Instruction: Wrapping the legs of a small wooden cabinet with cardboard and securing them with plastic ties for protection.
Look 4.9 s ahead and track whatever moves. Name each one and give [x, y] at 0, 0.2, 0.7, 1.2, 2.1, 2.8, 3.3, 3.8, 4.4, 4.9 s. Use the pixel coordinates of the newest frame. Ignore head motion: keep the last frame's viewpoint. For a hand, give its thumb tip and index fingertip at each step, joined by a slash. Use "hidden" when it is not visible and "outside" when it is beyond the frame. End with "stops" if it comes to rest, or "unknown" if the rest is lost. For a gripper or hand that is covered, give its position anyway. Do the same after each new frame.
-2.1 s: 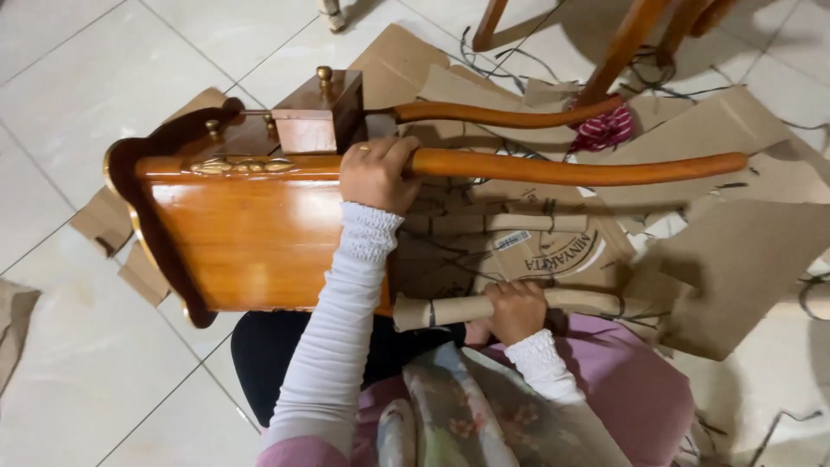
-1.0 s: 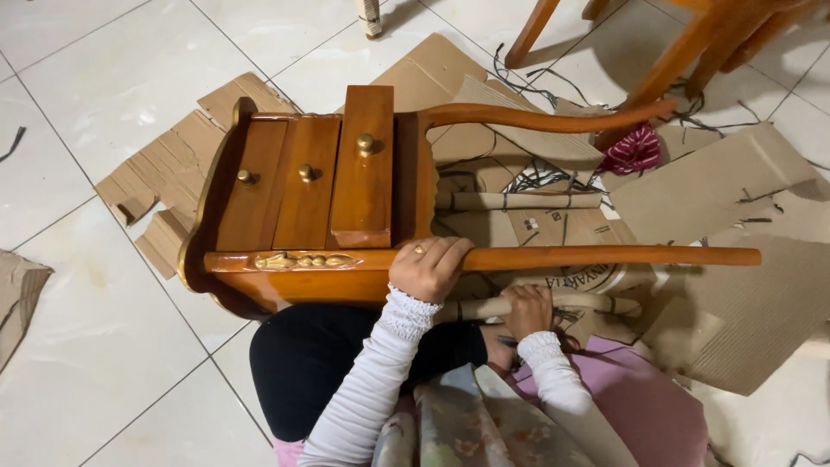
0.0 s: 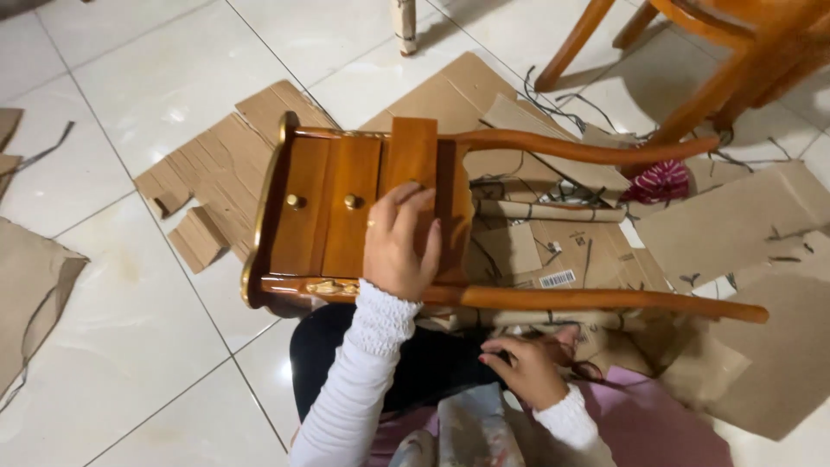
wooden drawer with brass knob: [412, 175] [412, 175] [401, 195] [402, 197] [402, 209] [411, 199] stops
scissors: [586, 375] hidden hidden hidden hidden hidden [555, 353] [546, 351] [574, 361] [574, 361]
tapered cardboard scrap: [700, 370] [700, 370] [700, 370] [700, 370] [700, 370] [700, 370] [700, 370] [700, 370] [705, 354] [703, 332]
left hand: [432, 220]/[429, 192] [438, 286]/[446, 282] [415, 307]/[396, 290] [422, 311]/[386, 295] [420, 298]/[393, 279] [420, 302]/[405, 285] [466, 353]/[483, 352] [465, 352]/[475, 348] [510, 364]/[523, 369] [544, 383]/[559, 389]
right hand: [484, 356]/[483, 350] [465, 291]/[467, 286] [405, 190]/[401, 178] [404, 194]/[399, 183] [406, 222]/[411, 189] [417, 261]/[406, 252] [572, 368]/[570, 360] [555, 330]/[553, 322] [706, 351]/[717, 345] [727, 336]/[739, 338]

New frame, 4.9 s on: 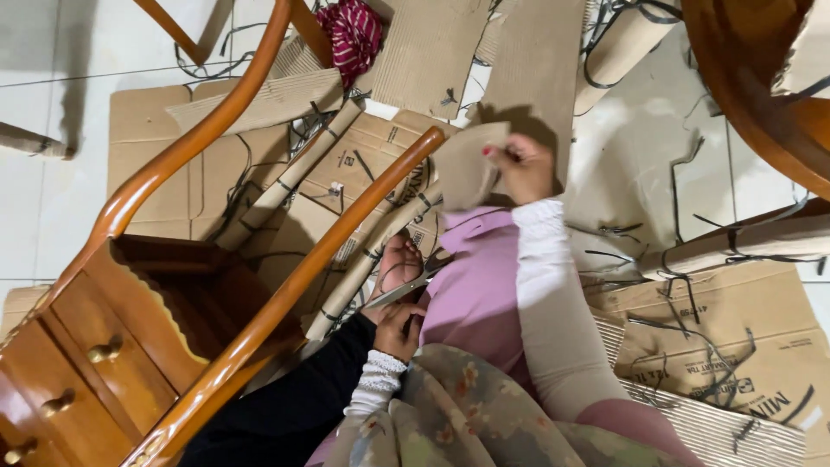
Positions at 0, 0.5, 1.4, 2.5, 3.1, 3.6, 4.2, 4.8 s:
tapered cardboard scrap: [469, 162] [491, 148] [459, 135] stops
long creased cardboard strip: hidden hidden hidden [612, 277] [466, 326] [430, 311] [419, 300] [409, 278]
left hand: [416, 318]/[427, 313] [409, 323]/[420, 323] [410, 313]/[416, 309] [476, 373]/[476, 352] [404, 319]/[386, 306] [309, 342]/[344, 311] [363, 340]/[343, 319] [325, 366]/[303, 353]
right hand: [483, 150]/[491, 142] [541, 142]/[539, 140] [618, 283]/[614, 272] [660, 316]/[698, 306] [594, 326]/[557, 333] [482, 339]/[472, 344] [505, 257]/[521, 235] [531, 211]/[536, 206]

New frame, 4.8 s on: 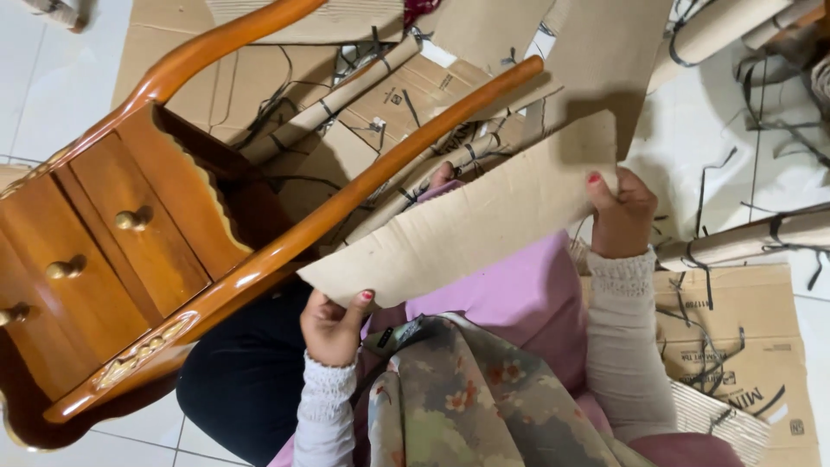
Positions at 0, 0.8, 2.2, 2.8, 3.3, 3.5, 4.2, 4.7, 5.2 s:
tapered cardboard scrap: [525, 97] [525, 97] [525, 97] [525, 97] [525, 97] [525, 97] [525, 97] [525, 65] [633, 28]
long creased cardboard strip: [467, 218] [360, 163] [392, 174] [405, 162] [416, 158] [422, 158] [411, 149] [405, 147] [412, 153]
left hand: [368, 290]/[346, 274] [300, 252]/[223, 247] [365, 219]/[327, 201] [371, 221]/[322, 194] [364, 242]/[334, 172] [375, 242]/[335, 174] [368, 214]/[327, 163] [364, 211]/[319, 160] [370, 230]/[327, 174]
right hand: [595, 175]/[598, 172] [357, 167]/[349, 132] [461, 143]/[466, 113] [498, 123]/[494, 102] [535, 106]/[531, 99] [563, 122]/[566, 112] [486, 135]/[486, 134] [486, 100]/[487, 94] [598, 97]/[610, 94]

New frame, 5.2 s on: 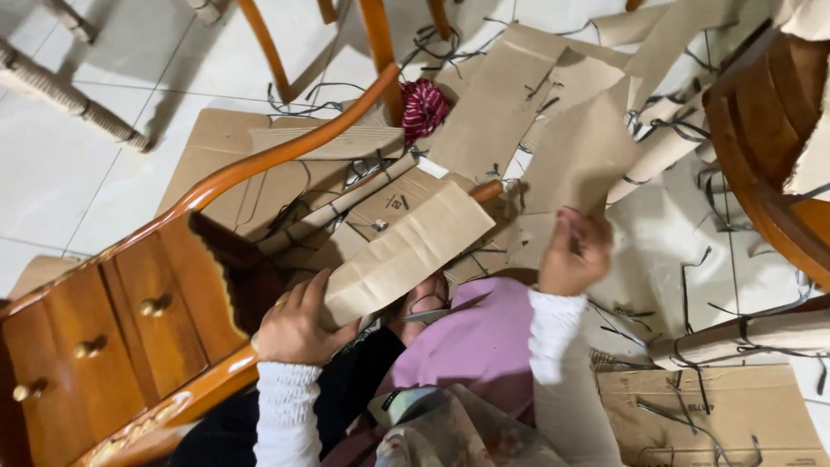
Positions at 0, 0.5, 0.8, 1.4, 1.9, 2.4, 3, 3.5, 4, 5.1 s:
tapered cardboard scrap: [577, 162] [585, 223] [535, 227] [495, 224] [494, 189] [488, 189] [494, 199] stops
long creased cardboard strip: [402, 256] [395, 266] [393, 262] [397, 245] [402, 256] [406, 253] [386, 270] [374, 273] [374, 274] [377, 267]
left hand: [363, 323]/[328, 273] [365, 331]/[327, 278] [365, 328]/[330, 278] [345, 307]/[316, 268] [358, 335]/[341, 282] [346, 336]/[350, 281] [376, 335]/[338, 271] [426, 260]/[400, 232] [418, 266]/[397, 230] [433, 264]/[394, 232]
right hand: [556, 212]/[564, 211] [574, 257]/[613, 245] [544, 254]/[563, 231] [494, 255]/[513, 240] [464, 243]/[480, 234] [481, 234]/[528, 215] [415, 213]/[432, 217] [463, 227]/[463, 220] [472, 230]/[470, 232] [468, 241]/[469, 240]

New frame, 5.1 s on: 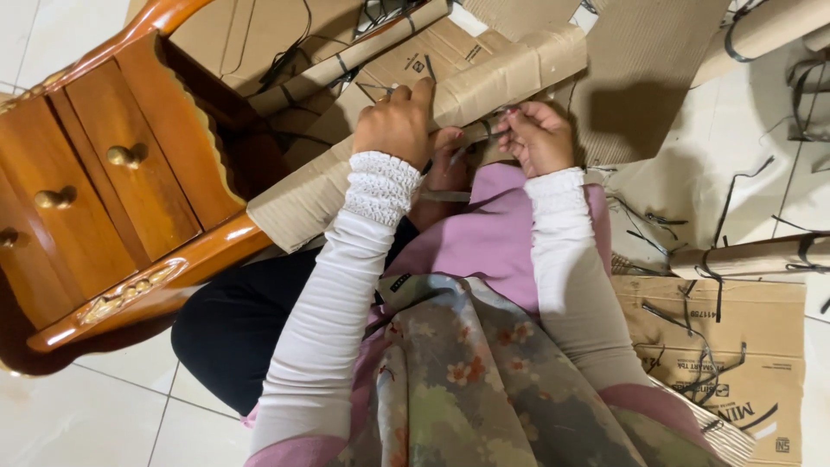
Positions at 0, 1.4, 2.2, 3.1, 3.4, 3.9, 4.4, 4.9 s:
black plastic tie: hidden hidden [702, 381] [632, 247] [609, 224] [661, 210] [620, 118] [542, 55]
bunch of black plastic ties: hidden hidden [677, 362] [560, 229] [537, 203] [554, 210] [499, 254] [497, 258]
left hand: [462, 140]/[419, 92] [590, 266]/[606, 253] [615, 331]/[621, 309] [667, 282]/[670, 272] [552, 203]/[560, 192] [547, 205]/[560, 192] [467, 269]/[476, 243] [557, 161]/[541, 98]
right hand: [508, 116]/[509, 114] [579, 231]/[589, 208] [679, 374]/[711, 397] [636, 258]/[634, 246] [620, 218]/[631, 196] [708, 189]/[673, 174] [603, 93]/[587, 79] [553, 74]/[555, 69]

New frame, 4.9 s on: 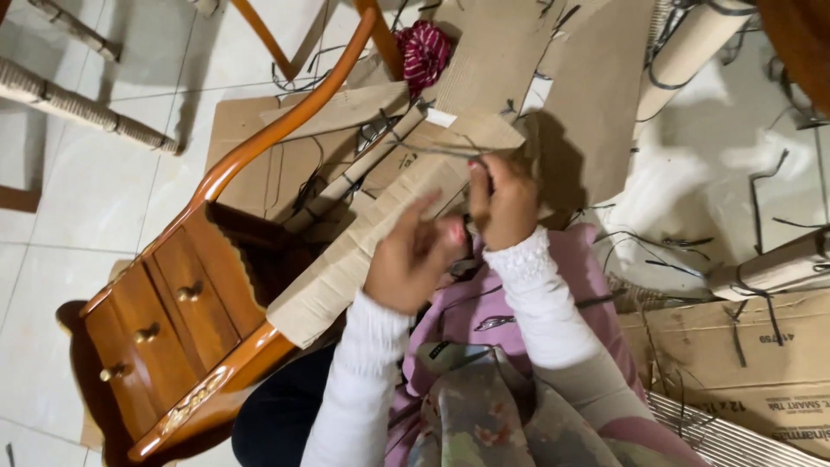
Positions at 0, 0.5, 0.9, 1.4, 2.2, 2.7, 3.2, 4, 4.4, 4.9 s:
black plastic tie: [460, 153] [464, 161] [476, 167] [476, 176] [478, 178] [489, 156] [495, 179] [484, 182] [478, 167] [479, 169]
left hand: [468, 236]/[451, 190] [448, 140]/[448, 126] [475, 144]/[457, 134] [479, 162]/[452, 146] [470, 160]/[472, 115] [484, 156]/[494, 153] [489, 164]/[498, 166] [486, 173]/[487, 176] [487, 184]/[484, 174] [477, 166]/[480, 161]
right hand: [473, 164]/[476, 159] [481, 179]/[473, 171] [487, 181]/[483, 185] [486, 185]/[484, 184] [490, 186]/[481, 182] [515, 161]/[498, 149] [504, 183]/[494, 183] [495, 197]/[489, 194] [486, 168]/[479, 158] [487, 175]/[484, 164]

